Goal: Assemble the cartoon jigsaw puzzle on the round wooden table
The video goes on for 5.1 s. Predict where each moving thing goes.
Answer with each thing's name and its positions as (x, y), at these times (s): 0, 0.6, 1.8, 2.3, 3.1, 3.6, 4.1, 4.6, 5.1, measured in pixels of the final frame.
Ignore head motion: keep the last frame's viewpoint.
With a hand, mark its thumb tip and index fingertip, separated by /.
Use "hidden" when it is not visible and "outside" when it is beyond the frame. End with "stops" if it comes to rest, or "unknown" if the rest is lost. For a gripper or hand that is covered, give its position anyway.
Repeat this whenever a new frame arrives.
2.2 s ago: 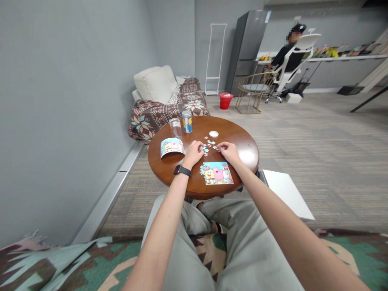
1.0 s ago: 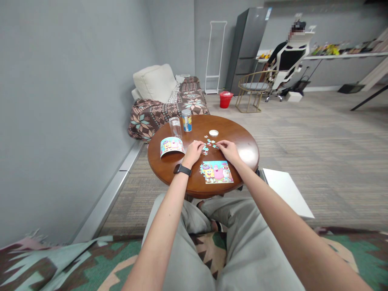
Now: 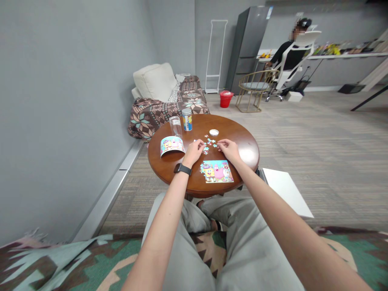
purple and white jigsaw piece: (204, 144) (204, 145) hidden (196, 140) stops
left hand: (204, 146)/(205, 147) (200, 147)/(204, 146) (198, 149)/(204, 147) (201, 154)/(205, 151) (200, 150)/(203, 148) (201, 154)/(205, 150) (203, 151)/(205, 148) stops

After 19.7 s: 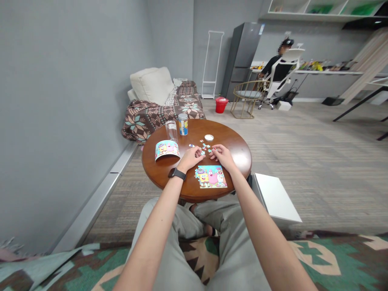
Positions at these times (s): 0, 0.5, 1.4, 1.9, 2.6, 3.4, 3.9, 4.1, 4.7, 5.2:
left hand: (204, 157)/(202, 155) (203, 157)/(202, 155) (202, 156)/(200, 153) (191, 154)/(198, 152) (199, 155)/(198, 154) (197, 157)/(199, 154) stops

